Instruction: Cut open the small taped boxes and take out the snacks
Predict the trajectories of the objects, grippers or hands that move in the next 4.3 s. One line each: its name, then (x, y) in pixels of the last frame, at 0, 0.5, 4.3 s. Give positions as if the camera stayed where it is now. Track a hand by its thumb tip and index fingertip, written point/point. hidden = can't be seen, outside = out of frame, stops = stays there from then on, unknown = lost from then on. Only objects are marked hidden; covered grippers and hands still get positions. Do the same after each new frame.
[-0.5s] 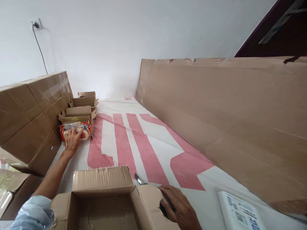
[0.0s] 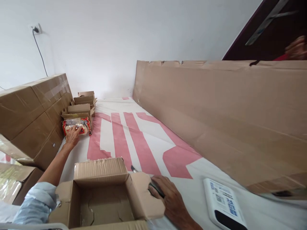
small taped cardboard box: (17, 183) (17, 183) (10, 187)
left hand: (77, 134)/(83, 128) (74, 145)/(77, 138) (13, 205)/(34, 165)

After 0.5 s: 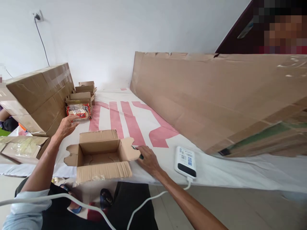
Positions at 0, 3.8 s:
left hand: (78, 122)/(80, 118) (34, 164)/(47, 138)

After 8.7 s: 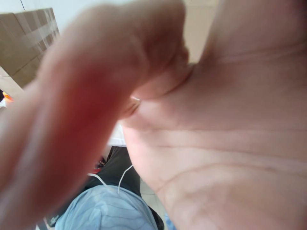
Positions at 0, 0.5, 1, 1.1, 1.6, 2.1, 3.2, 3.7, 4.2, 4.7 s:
green utility knife: hidden hidden hidden hidden (128, 124) (124, 121) (98, 122) (96, 121) (87, 120) (50, 128)
small taped cardboard box: hidden hidden (67, 123) (67, 124) (75, 126) (77, 128) (76, 130) (78, 130) stops

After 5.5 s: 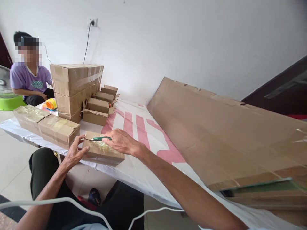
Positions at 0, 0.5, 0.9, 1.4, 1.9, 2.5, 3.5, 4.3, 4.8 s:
green utility knife: (99, 139) (134, 143) (145, 150) (166, 161) stops
red snack pouch: hidden hidden hidden hidden (109, 147) (109, 147) (109, 147) (107, 152) (105, 152)
left hand: (89, 146)/(86, 138) (90, 142)/(89, 136) (93, 141)/(91, 134) (82, 139)/(87, 142) (91, 153)/(95, 129) (92, 153)/(95, 127) (93, 147)/(90, 133) (94, 161)/(91, 143) (95, 160)/(91, 143)
right hand: (105, 139)/(107, 146) (134, 142)/(142, 150) (143, 154)/(141, 153) (132, 147)/(130, 143) (114, 161)/(118, 132) (113, 154)/(117, 130) (127, 146)/(124, 140) (126, 149)/(124, 139) (125, 150)/(125, 139)

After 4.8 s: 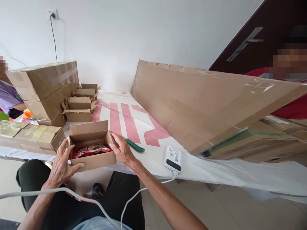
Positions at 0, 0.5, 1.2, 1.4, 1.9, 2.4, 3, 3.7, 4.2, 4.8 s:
small taped cardboard box: (92, 149) (91, 143) (91, 142) (91, 142) (91, 142) (91, 142) (91, 146) stops
red snack pouch: (92, 151) (87, 145) (88, 144) (88, 144) (89, 145) (87, 142) (90, 126) (92, 120) (93, 125) (96, 125)
left hand: (82, 162)/(75, 146) (80, 154)/(75, 141) (81, 153)/(76, 141) (81, 153)/(76, 140) (77, 149)/(71, 137) (76, 148)/(70, 135) (75, 143)/(70, 131) (75, 122)/(75, 123) (82, 114)/(78, 117) (89, 121)/(84, 121)
right hand: (110, 143)/(109, 133) (97, 145)/(99, 144) (99, 145)/(99, 144) (99, 143)/(99, 145) (98, 144)/(98, 147) (96, 137)/(98, 143) (101, 118)/(110, 121) (101, 113)/(109, 119) (98, 120)/(98, 121) (102, 116)/(105, 119)

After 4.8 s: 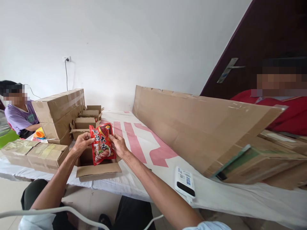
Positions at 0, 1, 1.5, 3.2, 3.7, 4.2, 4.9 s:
red snack pouch: (102, 143) (102, 139) (101, 137) (99, 141) (99, 141) (99, 137) (102, 132)
right hand: (108, 135)/(111, 138) (108, 134)/(107, 135) (108, 135)/(106, 137) (104, 136)/(104, 140) unknown

